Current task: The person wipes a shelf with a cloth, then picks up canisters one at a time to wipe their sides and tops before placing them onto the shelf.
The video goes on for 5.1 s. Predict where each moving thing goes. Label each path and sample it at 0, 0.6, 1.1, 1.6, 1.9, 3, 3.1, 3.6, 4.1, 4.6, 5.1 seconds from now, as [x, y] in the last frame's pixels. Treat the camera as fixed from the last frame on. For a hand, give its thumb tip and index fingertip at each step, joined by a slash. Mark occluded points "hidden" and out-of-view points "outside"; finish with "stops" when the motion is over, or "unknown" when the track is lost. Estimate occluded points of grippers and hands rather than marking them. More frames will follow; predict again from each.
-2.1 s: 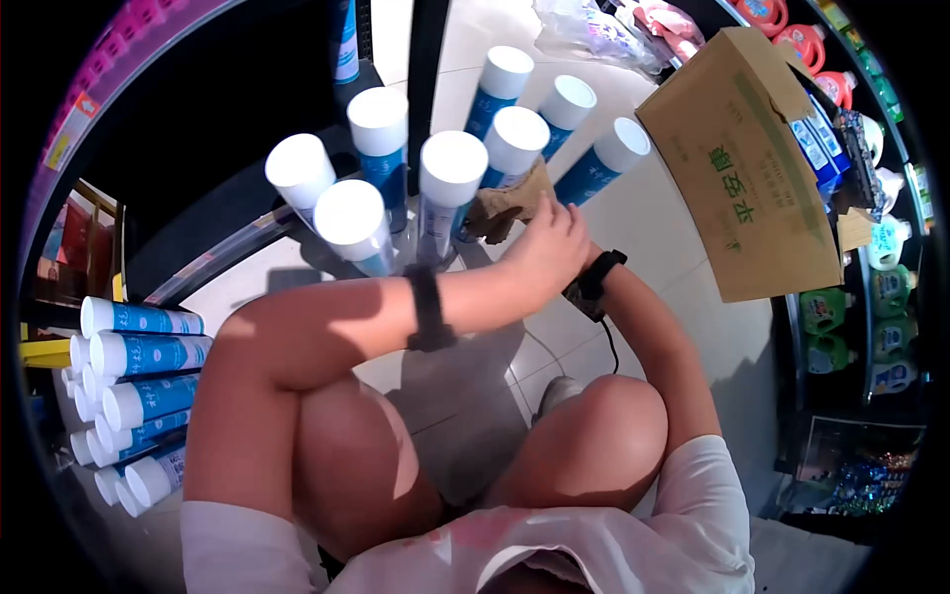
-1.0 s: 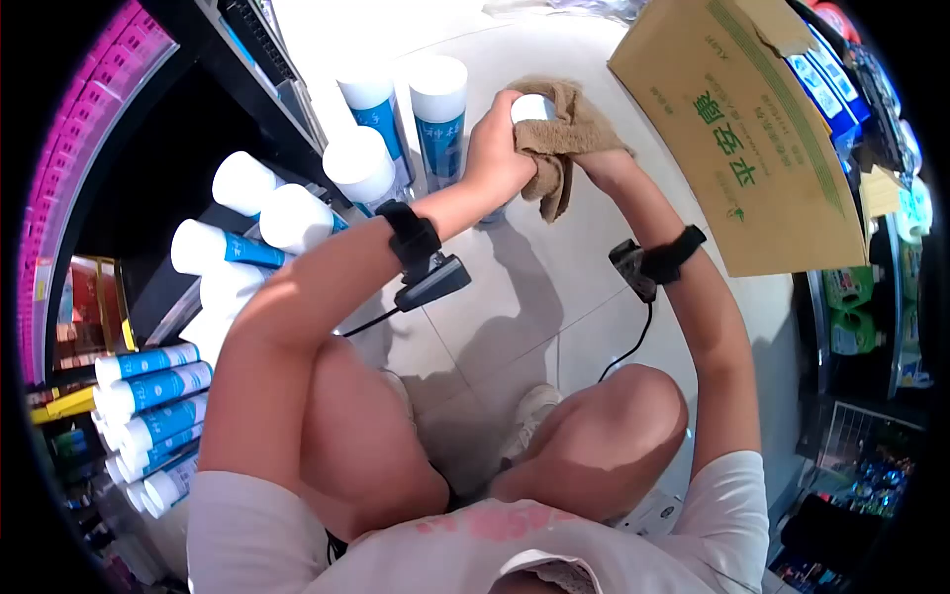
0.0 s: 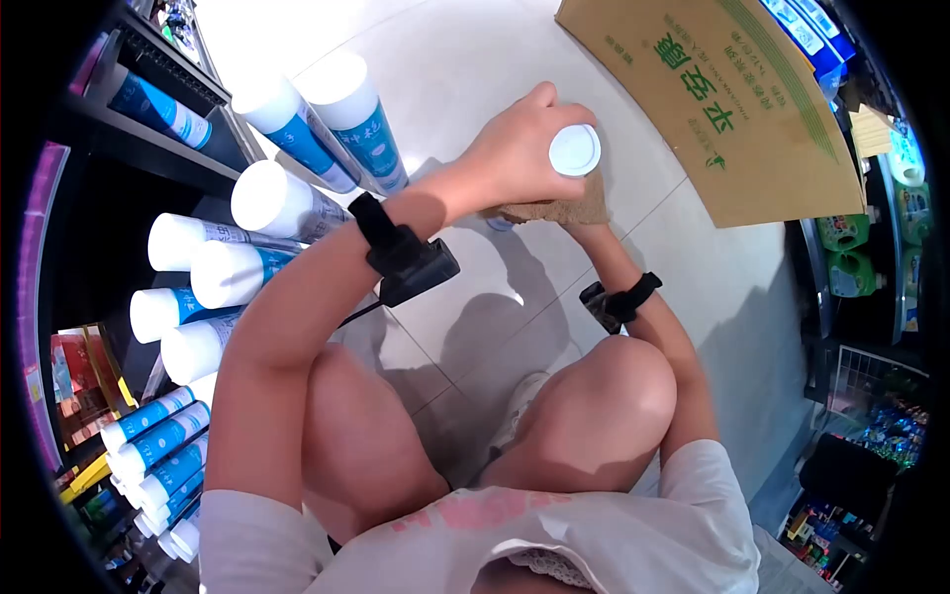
brown cloth: [572, 206] [536, 232] [579, 199] [547, 242] [580, 222] [492, 117] [475, 104] [487, 98] [585, 94] [654, 76] [677, 110]
blue and white spray canister: [561, 160] [564, 179] [568, 174] [579, 190] [593, 161] [490, 84] [481, 71] [457, 68] [466, 63] stops
blue and white spray canister: [358, 122] [358, 122] [358, 122] [358, 122] [358, 122] [359, 131] [361, 128] [367, 135] [382, 139] [515, 203] [548, 203]
left hand: [575, 173]/[582, 121] [597, 172]/[596, 129] [591, 182]/[604, 121] [603, 183]/[582, 137] [597, 168]/[561, 127] [353, 82]/[395, 15] [336, 104]/[382, 37] [322, 113]/[367, 70] [346, 110]/[411, 76] [514, 169]/[577, 154] [552, 184]/[600, 168]
right hand: [510, 190]/[542, 129] [499, 222]/[524, 182] [514, 176]/[556, 141] [505, 223]/[536, 190] [511, 190]/[561, 147] [463, 100]/[505, 53] [450, 83]/[491, 41] [444, 96]/[472, 48] [557, 95]/[579, 43] [655, 94]/[664, 62] [675, 144]/[679, 94]

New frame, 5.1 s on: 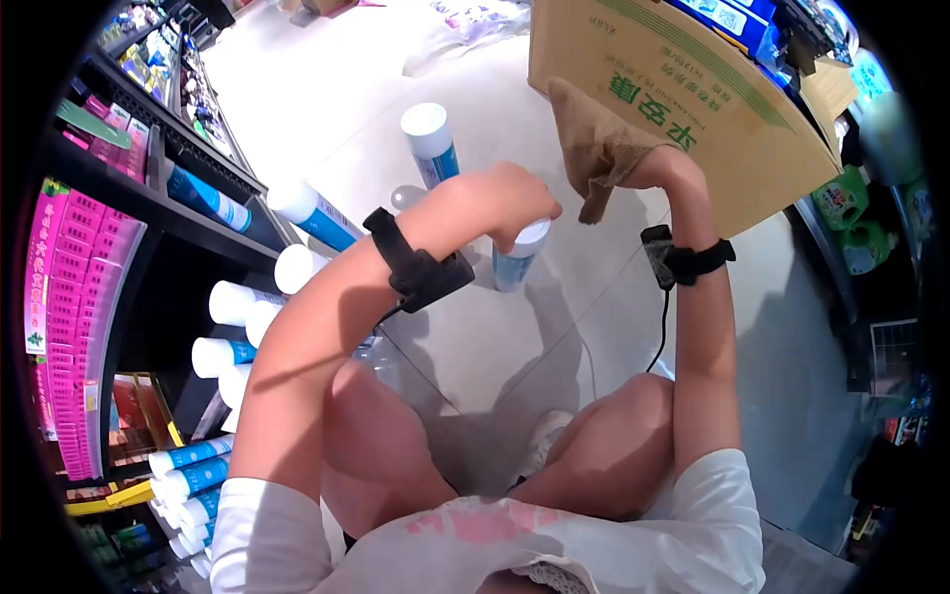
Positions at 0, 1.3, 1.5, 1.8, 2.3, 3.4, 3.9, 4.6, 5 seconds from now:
brown cloth: [597, 146] [547, 195] [563, 193] [562, 257] [557, 268] [535, 289] [548, 261] [536, 265] [521, 234]
blue and white spray canister: [518, 252] [514, 240] [511, 247] [528, 256] [555, 232] [518, 238] [511, 244] [524, 229] [503, 209]
left hand: [497, 236]/[538, 215] [501, 249]/[524, 201] [530, 219]/[528, 192] [548, 228]/[541, 210] [547, 223]/[540, 209] [535, 247]/[498, 207] [499, 253]/[538, 212] [520, 247]/[490, 192] [490, 224]/[493, 170]
right hand: [600, 175]/[598, 130] [575, 165]/[567, 160] [578, 210]/[578, 177] [576, 261]/[555, 241] [494, 246]/[514, 213] [488, 293]/[498, 281] [482, 287]/[517, 239] [484, 268]/[505, 230] [477, 241]/[493, 198]

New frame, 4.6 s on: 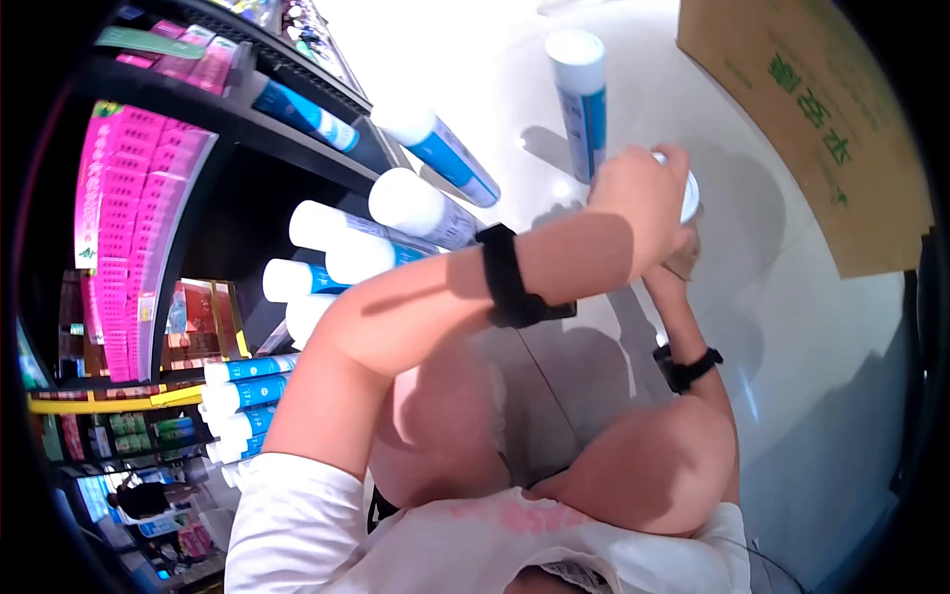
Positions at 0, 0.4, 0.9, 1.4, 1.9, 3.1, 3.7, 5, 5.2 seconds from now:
brown cloth: [683, 252] [689, 212] [660, 240] [617, 276] [513, 311] [380, 357] stops
blue and white spray canister: [674, 205] [651, 175] [643, 141] [609, 179] stops
blue and white spray canister: [309, 318] [309, 318] [309, 318] [309, 318] [309, 318] [309, 318] [305, 322] [258, 228] [255, 226]
blue and white spray canister: [303, 279] [303, 279] [303, 279] [303, 279] [303, 279] [335, 264] [292, 301] [259, 232] [255, 233]
left hand: [676, 228]/[653, 151] [645, 190]/[659, 126] [622, 171]/[640, 100] [500, 255]/[505, 187] [254, 326]/[258, 291] [325, 304]/[311, 255] [290, 334]/[278, 291] [253, 224]/[236, 211] [250, 221]/[228, 213]
right hand: [622, 239]/[653, 200] [623, 206]/[648, 159] [644, 230]/[649, 209] [603, 292]/[596, 284] [475, 326]/[474, 307] [390, 355]/[393, 311] [308, 348]/[305, 303] [249, 223]/[257, 183] [253, 229]/[258, 185]

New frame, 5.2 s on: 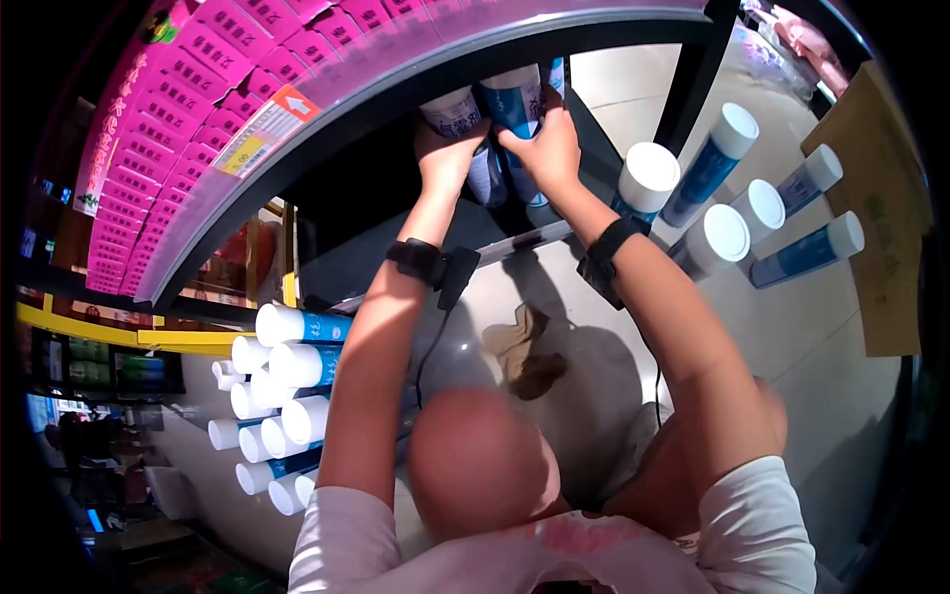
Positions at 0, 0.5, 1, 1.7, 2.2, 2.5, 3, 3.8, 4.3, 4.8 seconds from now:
blue and white spray canister: [711, 242] [711, 242] [711, 242] [711, 242] [711, 242] [711, 242] [711, 242] [711, 242] [699, 264] [707, 189]
blue and white spray canister: [643, 189] [643, 189] [643, 189] [643, 189] [643, 189] [643, 189] [643, 189] [637, 198] [642, 235] [578, 138]
blue and white spray canister: [518, 126] [507, 121] [506, 97] hidden hidden hidden [512, 84] [512, 84] [512, 84] hidden
blue and white spray canister: [465, 138] [461, 143] [468, 114] hidden hidden hidden [483, 92] stops
left hand: [484, 118]/[439, 92] [498, 177]/[484, 159] [498, 130]/[461, 106] [496, 101]/[448, 89] [489, 103]/[453, 95] [490, 115]/[458, 106] [512, 176]/[510, 164] [645, 237]/[620, 178] [636, 276]/[633, 214] [605, 206]/[589, 154]
right hand: [500, 129]/[545, 82] [517, 177]/[544, 139] [513, 120]/[528, 93] [502, 98]/[523, 75] [499, 100]/[523, 84] [489, 119]/[515, 100] [497, 189]/[506, 157] [681, 304]/[703, 273] [669, 290]/[689, 248] [665, 227]/[684, 177]

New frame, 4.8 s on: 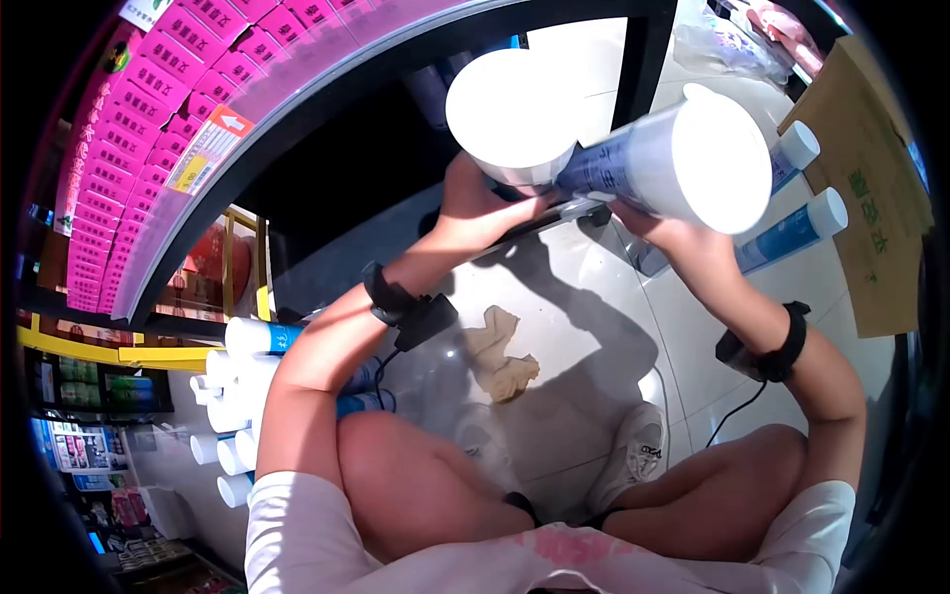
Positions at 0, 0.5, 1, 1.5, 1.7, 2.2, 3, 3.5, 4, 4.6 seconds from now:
blue and white spray canister: [661, 168] [544, 99] [521, 97] [507, 94] [501, 87] [500, 84] [516, 82] [514, 82] [516, 87] [518, 76]
blue and white spray canister: [512, 126] [476, 104] [466, 113] [468, 103] [467, 100] [466, 95] [482, 84] stops
left hand: [551, 197]/[532, 143] [507, 139]/[464, 99] [492, 132]/[450, 105] [500, 126]/[462, 103] [491, 113]/[453, 98] [487, 107]/[456, 96] [503, 107]/[458, 92] [413, 90]/[420, 95] [424, 93]/[418, 100] [619, 207]/[630, 190]
right hand: [616, 213]/[635, 158] [529, 132]/[554, 88] [505, 95]/[540, 53] [504, 128]/[531, 98] [494, 109]/[520, 90] [492, 95]/[511, 85] [516, 101]/[536, 84] [516, 99]/[534, 73] [515, 106]/[545, 84] [576, 249]/[575, 223]

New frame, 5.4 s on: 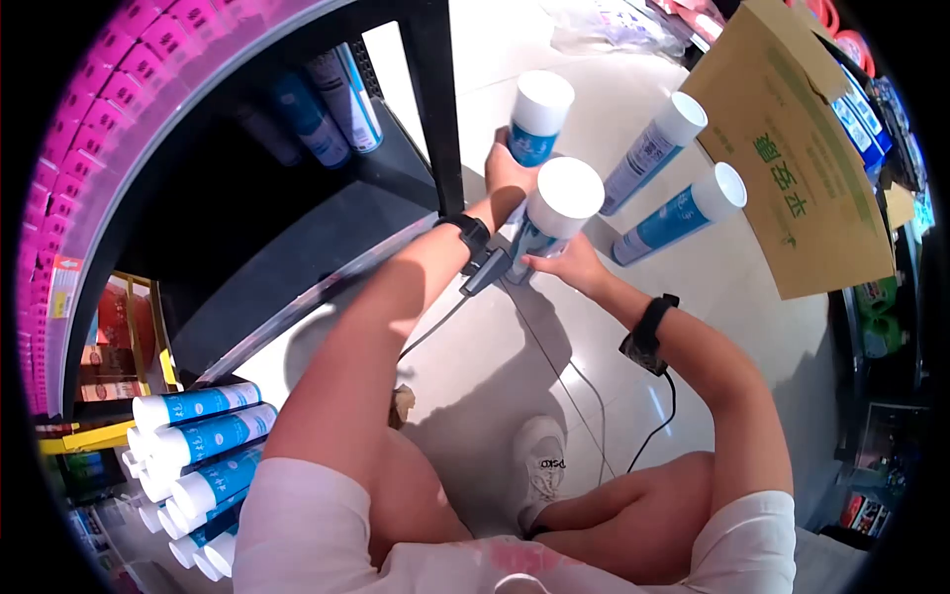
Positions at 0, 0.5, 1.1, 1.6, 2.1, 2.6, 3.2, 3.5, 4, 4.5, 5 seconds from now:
blue and white spray canister: [653, 151] [653, 151] [653, 151] [653, 151] [653, 151] [653, 151] [653, 151] [653, 151] [653, 151] [653, 143] [565, 206]
blue and white spray canister: [678, 215] [678, 215] [678, 215] [678, 215] [678, 215] [678, 215] [678, 215] [678, 215] [678, 215] [674, 197] [618, 251]
blue and white spray canister: [533, 129] [459, 199] [306, 178] [266, 170] [281, 160] [275, 159] [271, 158] [264, 151] stops
blue and white spray canister: [551, 217] [563, 255] [427, 215] [360, 135] [349, 131] [352, 117] [348, 119] [344, 110] stops
left hand: [560, 156]/[521, 128] [480, 257]/[471, 188] [332, 245]/[296, 163] [285, 157]/[249, 139] [281, 112]/[235, 103] [273, 118]/[235, 102] [279, 152]/[236, 135] [317, 197]/[311, 198] [583, 193]/[576, 138] [674, 161]/[657, 122] [560, 261]/[571, 177]
right hand: [525, 260]/[531, 219] [548, 306]/[550, 241] [417, 270]/[392, 184] [355, 191]/[368, 136] [327, 124]/[355, 87] [324, 105]/[348, 76] [334, 141]/[367, 109] [379, 264]/[382, 226] [640, 269]/[671, 247] [648, 205]/[673, 192] [605, 280]/[611, 230]

